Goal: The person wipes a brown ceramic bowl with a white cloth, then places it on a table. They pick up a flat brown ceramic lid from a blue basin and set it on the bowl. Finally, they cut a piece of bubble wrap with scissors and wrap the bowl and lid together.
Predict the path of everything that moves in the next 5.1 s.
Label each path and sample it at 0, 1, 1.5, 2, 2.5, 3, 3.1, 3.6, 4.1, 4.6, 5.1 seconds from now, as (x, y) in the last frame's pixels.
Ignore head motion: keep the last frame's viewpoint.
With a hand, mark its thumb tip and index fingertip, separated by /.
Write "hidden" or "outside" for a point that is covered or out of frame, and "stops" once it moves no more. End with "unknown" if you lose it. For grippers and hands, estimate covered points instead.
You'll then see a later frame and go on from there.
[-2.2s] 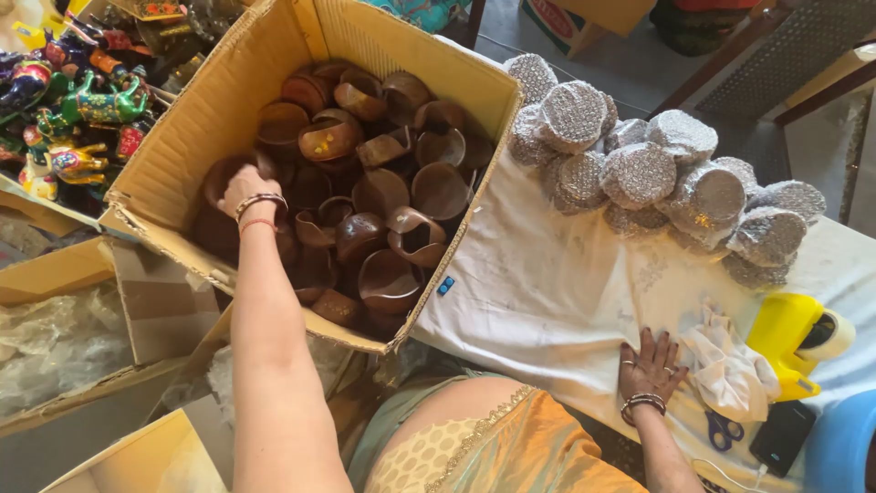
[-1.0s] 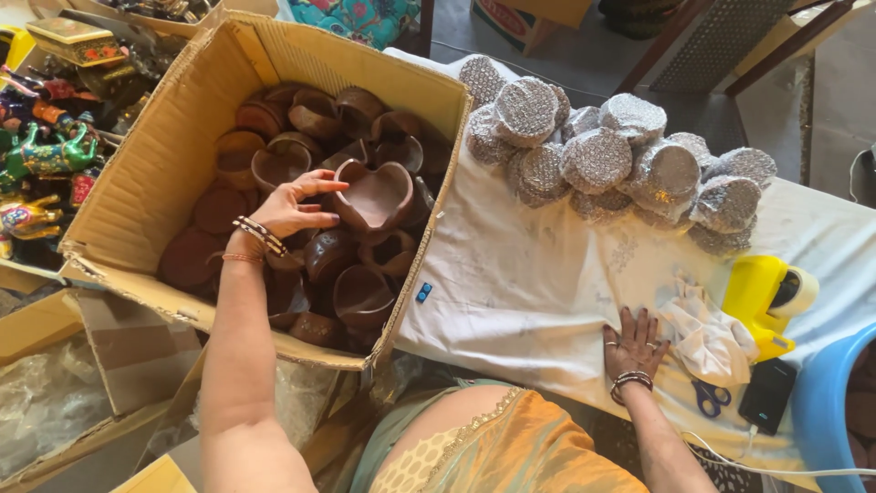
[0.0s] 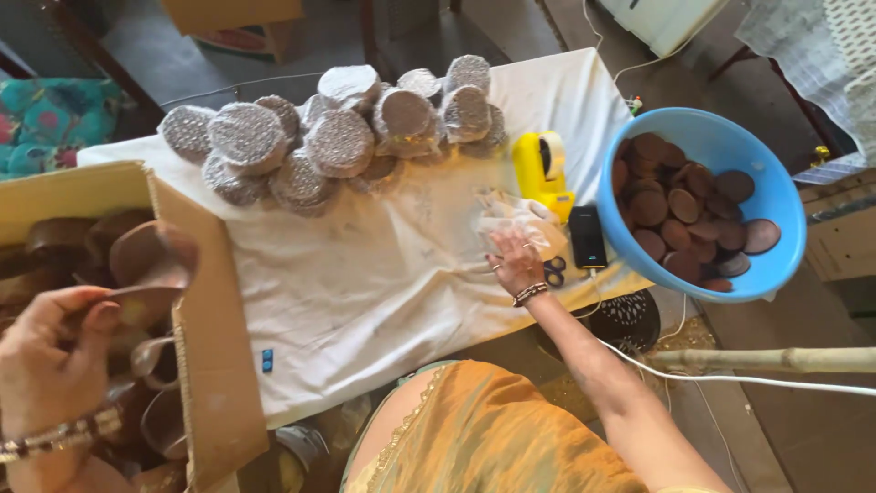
brown ceramic bowl: (140, 277) (407, 309) (405, 310) (432, 287) (439, 285) (421, 304) (434, 301) (437, 286) (436, 299) (435, 279) (435, 292)
white cloth: (523, 225) (395, 285) (390, 280) (410, 259) (431, 246) (395, 278) (409, 273) (431, 252) (416, 255) (432, 235) (407, 260)
left hand: (116, 301)/(105, 305) (404, 307)/(409, 305) (423, 315)/(413, 296) (448, 327)/(439, 295) (447, 324)/(436, 299) (443, 321)/(431, 303) (444, 326)/(433, 305) (448, 328)/(436, 285) (452, 329)/(442, 298) (449, 314)/(434, 294) (444, 325)/(435, 297)
right hand: (486, 258)/(489, 235) (412, 288)/(414, 269) (407, 301)/(397, 279) (440, 241)/(424, 240) (448, 236)/(436, 242) (414, 281)/(414, 270) (430, 255)/(417, 259) (456, 239)/(440, 243) (446, 238)/(426, 240) (454, 225)/(441, 228) (438, 240)/(424, 242)

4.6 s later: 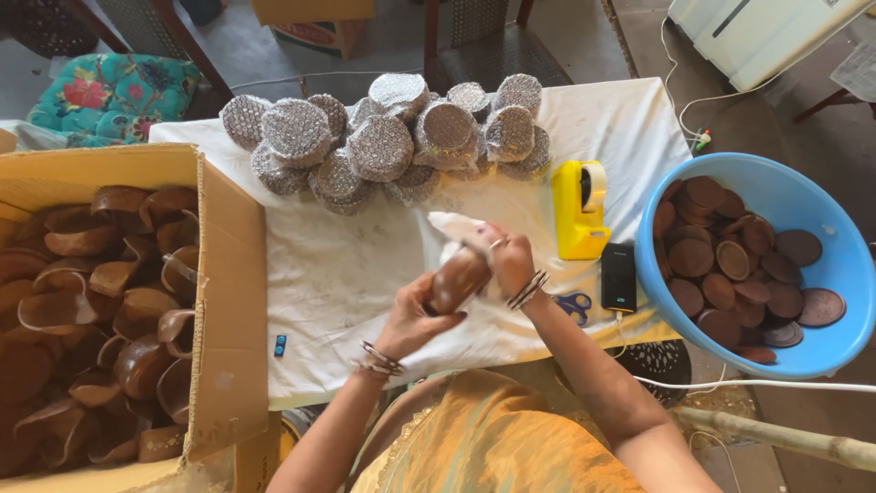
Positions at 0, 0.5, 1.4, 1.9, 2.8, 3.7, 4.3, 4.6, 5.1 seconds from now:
brown ceramic bowl: (458, 279) (456, 292) (459, 290) (440, 285) (436, 271) (392, 277) (445, 300) (440, 297) (435, 275)
white cloth: (463, 236) (434, 256) (445, 261) (467, 253) (410, 264) (462, 324) (412, 249) (457, 245) (469, 227)
left hand: (467, 317)/(456, 294) (460, 327)/(456, 297) (460, 317)/(448, 312) (438, 288)/(445, 271) (386, 265)/(425, 250) (374, 274)/(386, 262) (422, 284)/(441, 274) (421, 283)/(429, 266) (389, 263)/(443, 255)
right hand: (486, 229)/(473, 229) (468, 241)/(454, 241) (468, 248)/(454, 251) (475, 249)/(471, 244) (410, 296)/(405, 258) (479, 348)/(463, 329) (421, 262)/(428, 238) (468, 247)/(448, 251) (463, 262)/(469, 238)

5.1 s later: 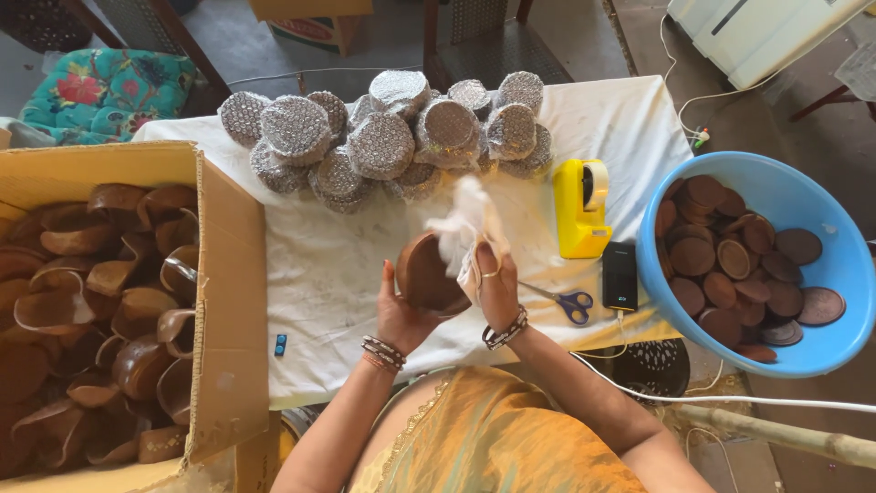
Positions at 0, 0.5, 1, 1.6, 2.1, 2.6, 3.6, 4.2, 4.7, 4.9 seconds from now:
brown ceramic bowl: (433, 274) (429, 286) (441, 279) (428, 272) (437, 281) (436, 281) (440, 280) (421, 268) (443, 299) (437, 285)
white cloth: (467, 226) (421, 286) (445, 300) (440, 262) (445, 277) (458, 250) (465, 268) (479, 246) (439, 236) (466, 270)
left hand: (386, 261)/(440, 254) (401, 266)/(443, 258) (423, 282)/(436, 244) (398, 267)/(422, 239) (408, 273)/(437, 251) (432, 285)/(428, 241) (443, 290)/(429, 237) (386, 275)/(398, 230) (430, 296)/(444, 260) (423, 294)/(427, 242)
right hand: (461, 261)/(467, 236) (439, 302)/(425, 290) (443, 307)/(426, 290) (442, 304)/(432, 287) (444, 315)/(434, 292) (435, 309)/(440, 263) (466, 266)/(467, 246) (486, 278)/(493, 253) (472, 275)/(454, 245) (466, 279)/(468, 250)

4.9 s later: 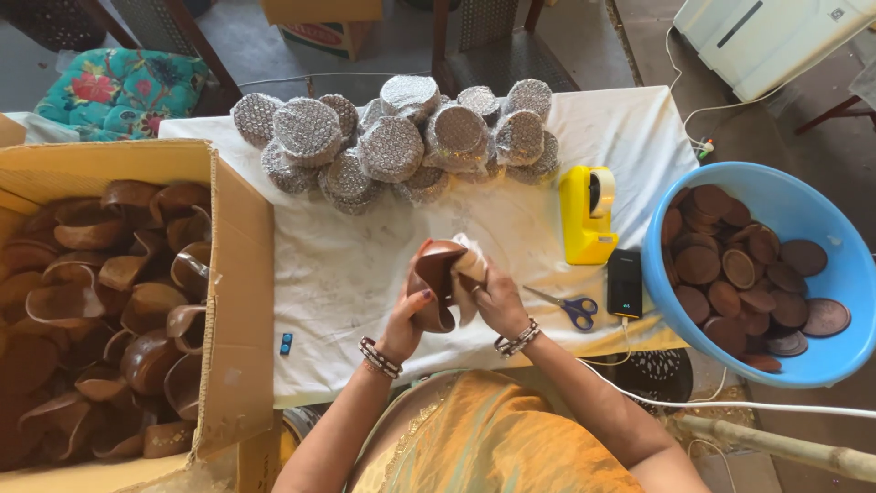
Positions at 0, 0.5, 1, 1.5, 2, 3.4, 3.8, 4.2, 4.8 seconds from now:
brown ceramic bowl: (439, 285) (436, 295) (445, 288) (435, 281) (445, 293) (447, 289) (464, 289) (479, 293) (480, 300)
white cloth: (468, 271) (439, 256) (451, 272) (444, 288) (448, 244) (452, 302) (468, 318) (480, 323) (497, 292)
left hand: (425, 293)/(430, 243) (417, 283)/(430, 255) (433, 291)/(441, 244) (421, 286)/(429, 244) (443, 300)/(442, 251) (442, 291)/(441, 250) (459, 298)/(463, 255) (479, 304)/(478, 259) (472, 297)/(473, 269)
right hand: (468, 280)/(470, 252) (446, 291)/(436, 270) (457, 287)/(441, 269) (459, 309)/(444, 291) (465, 275)/(467, 244) (460, 311)/(450, 277) (468, 307)/(453, 295) (477, 319)/(464, 309) (496, 313)/(486, 281)

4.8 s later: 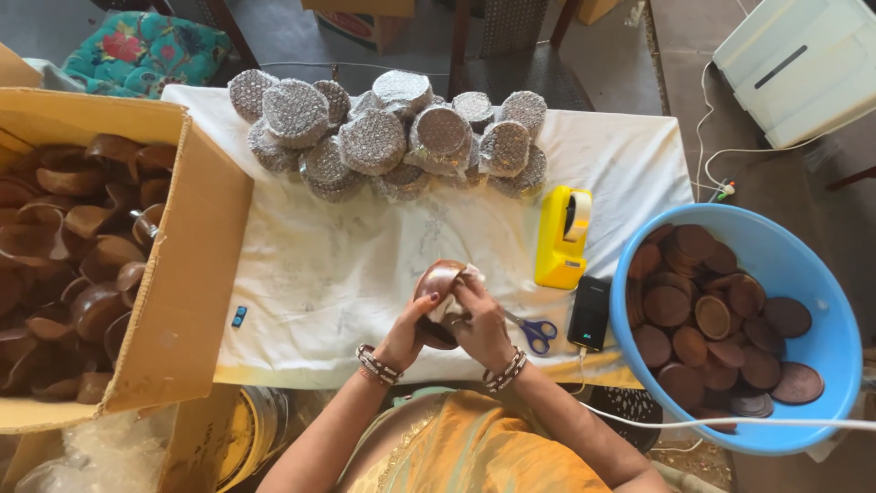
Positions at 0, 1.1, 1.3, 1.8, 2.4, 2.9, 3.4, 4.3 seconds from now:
brown ceramic bowl: (441, 301) (411, 261) (412, 260) (407, 264) (413, 263) (412, 265) (416, 282) (412, 271)
white cloth: (457, 296) (422, 282) (411, 264) (419, 275) (411, 295) (412, 300) (425, 239) (449, 255)
left hand: (432, 296)/(441, 271) (405, 263)/(425, 228) (396, 252)/(427, 249) (396, 266)/(417, 231) (397, 267)/(427, 234) (401, 269)/(428, 240) (405, 272)/(426, 246) (405, 275)/(427, 230)
right hand: (453, 316)/(448, 283) (421, 287)/(414, 270) (416, 283)/(419, 246) (415, 289)/(414, 259) (414, 286)/(411, 264) (413, 299)/(413, 278) (429, 267)/(420, 233) (447, 270)/(457, 244)

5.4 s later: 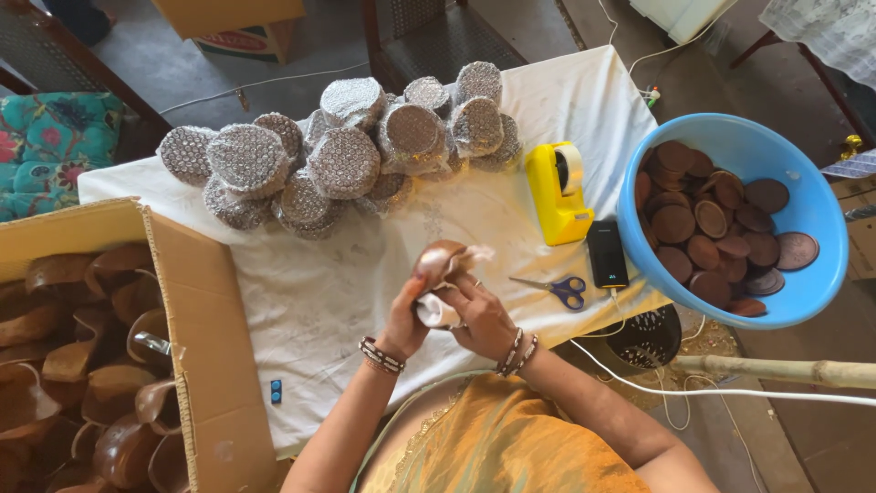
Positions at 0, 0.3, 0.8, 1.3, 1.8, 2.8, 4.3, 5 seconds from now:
brown ceramic bowl: (439, 279) (443, 282) (440, 279) (449, 284) (446, 279) (446, 299) (427, 283) (439, 274)
white cloth: (446, 290) (458, 284) (463, 277) (454, 303) (452, 305) (440, 254) (439, 276) (498, 291)
left hand: (415, 274)/(441, 260) (434, 286)/(438, 250) (425, 278)/(436, 248) (439, 285)/(451, 251) (432, 284)/(443, 253) (435, 288)/(455, 271) (412, 280)/(427, 249) (412, 266)/(420, 253)
right hand: (457, 313)/(444, 276) (453, 309)/(445, 277) (476, 271)/(459, 263) (453, 308)/(443, 288) (454, 298)/(439, 286) (453, 286)/(437, 262) (450, 305)/(443, 278) (504, 299)/(506, 278)

